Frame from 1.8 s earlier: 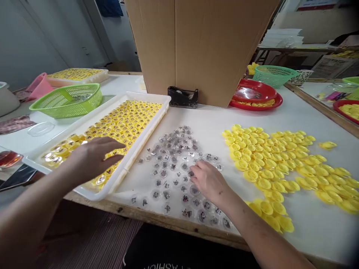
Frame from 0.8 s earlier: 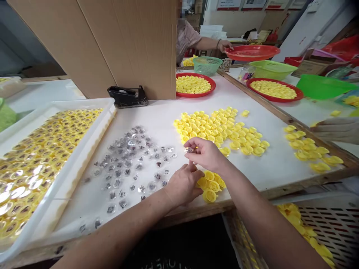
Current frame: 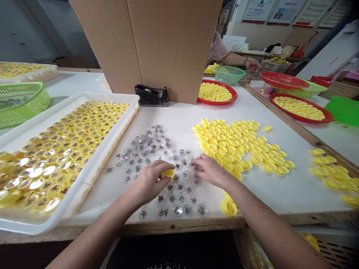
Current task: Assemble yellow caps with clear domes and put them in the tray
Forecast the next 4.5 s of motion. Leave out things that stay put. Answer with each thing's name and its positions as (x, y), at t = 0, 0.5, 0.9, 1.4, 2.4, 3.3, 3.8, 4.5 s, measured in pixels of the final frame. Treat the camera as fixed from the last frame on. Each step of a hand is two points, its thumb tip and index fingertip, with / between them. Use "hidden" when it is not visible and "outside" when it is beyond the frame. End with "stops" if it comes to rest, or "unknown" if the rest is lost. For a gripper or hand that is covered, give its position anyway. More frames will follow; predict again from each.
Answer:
clear dome: (191, 164) (193, 161) (192, 166) (165, 173) (169, 178) (163, 173) (164, 173) (167, 174)
left hand: (168, 178)/(175, 170) (164, 175)/(165, 167) (166, 180)/(166, 169) (167, 182)/(168, 174) (169, 186)/(169, 180) (168, 179)/(164, 166) (166, 179)/(169, 170) (167, 180)/(166, 176)
right hand: (197, 174)/(190, 166) (199, 170)/(197, 170) (193, 169)/(192, 160) (169, 177)/(161, 169) (170, 182)/(163, 174) (169, 176)/(163, 173) (171, 176)/(162, 171) (170, 178)/(168, 174)

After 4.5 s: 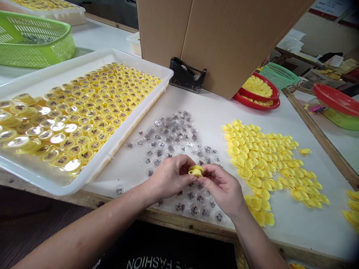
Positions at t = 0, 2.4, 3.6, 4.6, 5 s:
yellow cap: hidden (246, 172) (203, 156) (211, 173) (214, 176)
left hand: (196, 178)/(194, 172) (142, 156)/(145, 148) (201, 156)/(203, 150) (212, 168)/(215, 165) (215, 170)/(217, 168)
right hand: (199, 177)/(197, 171) (247, 174)/(249, 172) (220, 173)/(217, 171) (217, 177)/(213, 167) (218, 181)/(214, 173)

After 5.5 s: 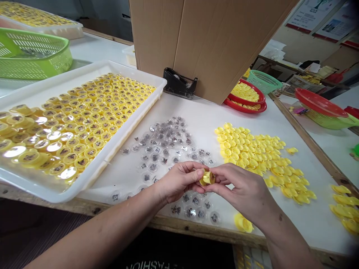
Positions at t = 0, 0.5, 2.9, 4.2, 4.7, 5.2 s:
yellow cap: (207, 179) (202, 171) hidden hidden hidden hidden
clear dome: (208, 178) (203, 170) hidden hidden hidden hidden
yellow cap: hidden hidden (237, 164) (193, 165) (196, 167) (192, 162)
right hand: (209, 182)/(207, 176) (207, 177)/(205, 178) (241, 169)/(235, 161) (230, 160)/(226, 164) (219, 160)/(217, 162) (208, 164)/(207, 162)

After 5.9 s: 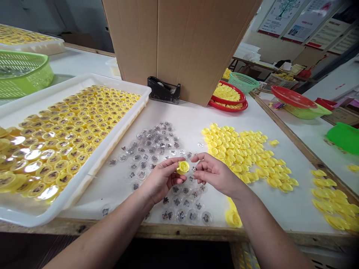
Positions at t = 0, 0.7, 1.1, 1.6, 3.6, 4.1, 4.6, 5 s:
yellow cap: (183, 167) (188, 178) (189, 179) (191, 176) hidden hidden hidden hidden
clear dome: (195, 169) (190, 176) (191, 177) (192, 175) hidden hidden hidden hidden
left hand: (180, 164)/(184, 160) (187, 171)/(190, 171) (188, 171)/(191, 173) (190, 173)/(191, 169) (17, 188)/(38, 175) (7, 189)/(35, 185) (44, 167)/(59, 160) (167, 176)/(172, 171)
right hand: (194, 172)/(192, 165) (198, 179)/(182, 170) (194, 181)/(186, 175) (195, 180)/(189, 172) unknown

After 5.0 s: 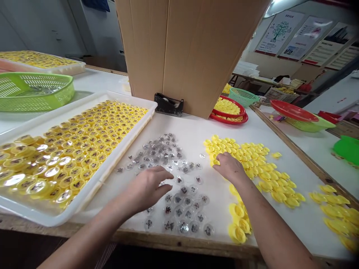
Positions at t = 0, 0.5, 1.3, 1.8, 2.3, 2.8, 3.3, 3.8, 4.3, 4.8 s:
yellow cap: (216, 161) (186, 178) (177, 171) (180, 173) (179, 172) (177, 172) (178, 174) (177, 172) (178, 172) (182, 176)
clear dome: hidden hidden hidden hidden hidden hidden hidden hidden (200, 170) (184, 174)
yellow cap: hidden hidden hidden hidden hidden (234, 209) (237, 212) (214, 187) (210, 186) (210, 186)
left hand: (170, 185)/(175, 180) (186, 173)/(189, 173) (174, 168)/(179, 163) (176, 171)/(181, 167) (175, 168)/(180, 165) (175, 169)/(180, 165) (174, 171)/(181, 168) (174, 168)/(180, 165) (175, 168)/(180, 164) (180, 171)/(185, 170)
right hand: (217, 164)/(217, 163) (192, 177)/(191, 172) (195, 180)/(192, 184) (203, 165)/(200, 164) (205, 155)/(206, 154) (235, 186)/(235, 190) (243, 213)/(244, 213) (217, 185)/(215, 182) (202, 171)/(202, 170) (191, 180)/(183, 171)

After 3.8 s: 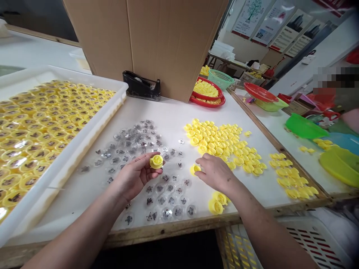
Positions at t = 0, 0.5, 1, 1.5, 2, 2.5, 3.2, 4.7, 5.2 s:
yellow cap: (156, 161) (157, 161) (161, 165) (164, 168) (165, 167) (165, 168) (162, 166) hidden hidden
clear dome: hidden (181, 155) (162, 163) (165, 166) (167, 166) (166, 167) (162, 165) hidden hidden
left hand: (152, 158)/(159, 153) (153, 157)/(159, 152) (158, 160)/(164, 158) (160, 162)/(169, 160) (161, 165)/(167, 160) (162, 165)/(166, 160) (165, 167)/(166, 162) outside outside
right hand: (198, 168)/(196, 165) (183, 156)/(183, 155) (170, 167)/(160, 160) (169, 171)/(158, 162) (169, 171)/(164, 162) (173, 169)/(163, 164) (167, 171)/(163, 164) unknown

